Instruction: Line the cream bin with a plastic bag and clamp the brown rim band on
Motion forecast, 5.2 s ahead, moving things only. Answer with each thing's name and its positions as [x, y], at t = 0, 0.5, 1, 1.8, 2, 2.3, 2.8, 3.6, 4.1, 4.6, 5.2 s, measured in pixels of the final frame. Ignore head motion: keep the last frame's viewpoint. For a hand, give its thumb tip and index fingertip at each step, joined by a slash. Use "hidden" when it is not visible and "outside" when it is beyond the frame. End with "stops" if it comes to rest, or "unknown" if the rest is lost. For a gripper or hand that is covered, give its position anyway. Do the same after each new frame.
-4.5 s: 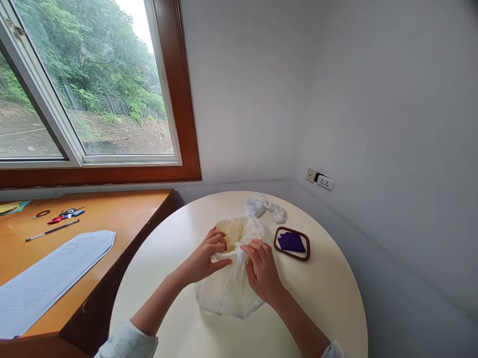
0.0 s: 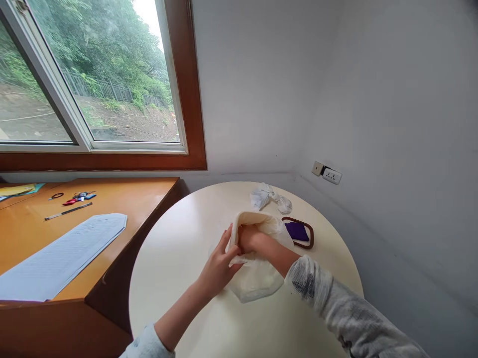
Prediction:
white plastic liner bag: [258, 268] [254, 265] [246, 264] [244, 252] [243, 248] [219, 253] stops
small cream bin: [252, 249] [246, 248] [239, 243] [242, 237] [241, 234] [229, 201] stops
brown rim band: [298, 233] [298, 233] [298, 233] [298, 233] [298, 233] [298, 233] [298, 230] [300, 223] [289, 190] [220, 175] [205, 184]
purple cloth: [297, 232] [297, 232] [297, 232] [297, 232] [297, 232] [297, 232] [296, 229] [293, 226] [288, 196] [212, 173] [195, 190]
left hand: [237, 258]/[241, 257] [237, 255]/[237, 256] [234, 244]/[231, 244] unknown
right hand: [239, 255]/[232, 243] [244, 245]/[241, 235] [240, 225]/[231, 224] [251, 254]/[254, 223] [254, 251]/[261, 220] [286, 230]/[286, 223] [291, 240]/[291, 235] [297, 226]/[297, 226] [299, 204]/[293, 203] [232, 209]/[232, 208] [210, 219]/[210, 215]

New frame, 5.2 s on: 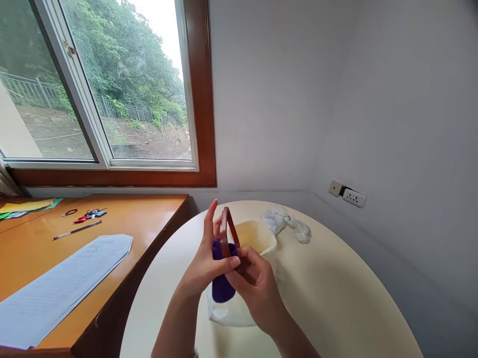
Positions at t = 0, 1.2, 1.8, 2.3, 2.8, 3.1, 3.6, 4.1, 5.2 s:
brown rim band: [231, 244] [238, 269] [224, 259] [228, 279] [228, 293] [229, 292] [228, 280] [218, 258] [239, 243]
purple cloth: [223, 273] [243, 243] [228, 253] [221, 280] [218, 300] [221, 301] [218, 310] [225, 301] [232, 285]
left hand: [241, 256]/[214, 202] [255, 307]/[240, 220] [247, 267]/[229, 215] [244, 279]/[232, 238] [236, 281]/[233, 237] [229, 262]/[231, 235] [225, 249]/[222, 245] [179, 220]/[200, 223] [222, 226]/[219, 209]
right hand: [227, 270]/[226, 260] [266, 233]/[256, 224] [256, 242]/[245, 245] [238, 263]/[233, 257] [238, 266]/[236, 257] [241, 265]/[240, 252] [236, 269]/[232, 256] [241, 278]/[231, 264] [231, 276]/[226, 274]

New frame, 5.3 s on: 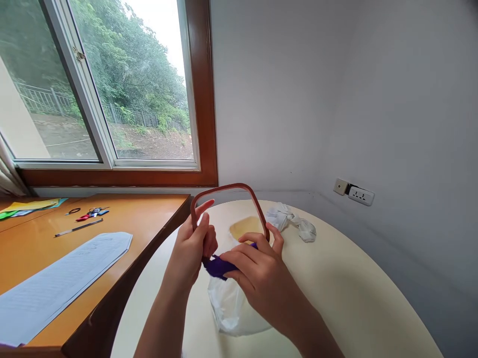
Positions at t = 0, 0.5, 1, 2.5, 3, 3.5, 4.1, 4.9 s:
brown rim band: [230, 226] [234, 217] [226, 225] [214, 214] [227, 207] [252, 203] [258, 222] [254, 232]
purple cloth: [221, 266] [232, 252] [241, 250] [290, 224] [274, 280] [271, 264] [281, 257] [277, 256]
left hand: [212, 211]/[214, 200] [214, 215]/[208, 193] [200, 216]/[205, 196] [189, 207]/[190, 197] [200, 210]/[198, 199] [234, 219]/[225, 205] [244, 238]/[235, 259] [249, 245]/[244, 242]
right hand: [229, 266]/[223, 263] [240, 253]/[233, 244] [248, 255]/[238, 259] [304, 232]/[297, 228] [267, 235]/[275, 257] [268, 228]/[270, 241] [279, 228]/[278, 219] [275, 228]/[277, 221]

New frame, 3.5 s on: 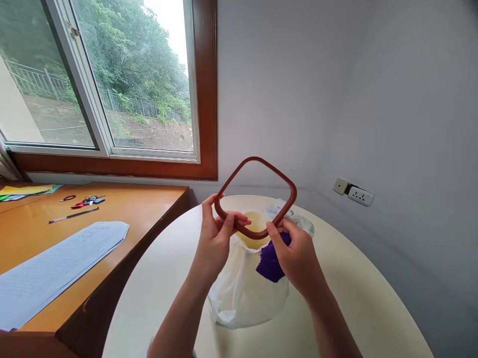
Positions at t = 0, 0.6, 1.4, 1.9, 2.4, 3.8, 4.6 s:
brown rim band: [255, 197] [259, 217] [254, 227] [246, 234] stops
purple cloth: [272, 260] [281, 253] [276, 251] [283, 273] [290, 275] [296, 281] [297, 282]
left hand: [236, 212]/[226, 198] [244, 232]/[234, 253] [249, 240]/[243, 236] [239, 231]/[231, 248] [242, 242]/[234, 248] [248, 254]/[235, 255] [248, 257]/[234, 257]
right hand: [270, 223]/[271, 237] [280, 224]/[280, 215] [276, 224]/[277, 217] [270, 236]/[265, 231] [275, 237]/[266, 233] [269, 249]/[266, 233] [270, 246]/[267, 235]

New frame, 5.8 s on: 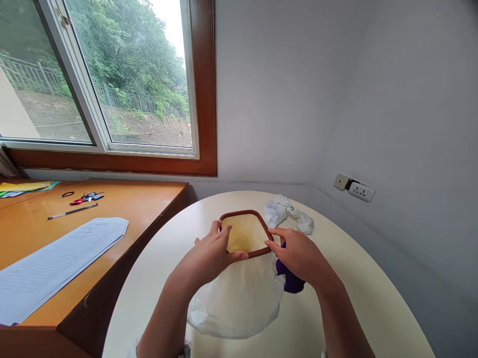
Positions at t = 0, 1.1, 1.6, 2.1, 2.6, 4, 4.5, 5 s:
small cream bin: [244, 259] [245, 269] [245, 269] [243, 269] [242, 270] [240, 270] [236, 268] [236, 268]
brown rim band: [246, 234] [247, 243] [247, 244] [244, 244] [244, 244] [241, 243] [246, 223] [245, 232]
purple cloth: [291, 275] [282, 270] [281, 270] [288, 278] [286, 276] [283, 275] [284, 264] [287, 250]
left hand: [246, 250]/[235, 231] [238, 234]/[233, 217] [237, 234]/[233, 218] [224, 230]/[215, 245] [222, 230]/[211, 239] [221, 229]/[209, 244] [231, 224]/[231, 210] [221, 212]/[228, 200]
right hand: [270, 239]/[268, 235] [270, 229]/[262, 222] [269, 230]/[262, 222] [268, 238]/[282, 257] [272, 241]/[284, 254] [267, 238]/[279, 254] [273, 230]/[283, 246] [281, 219]/[285, 204]

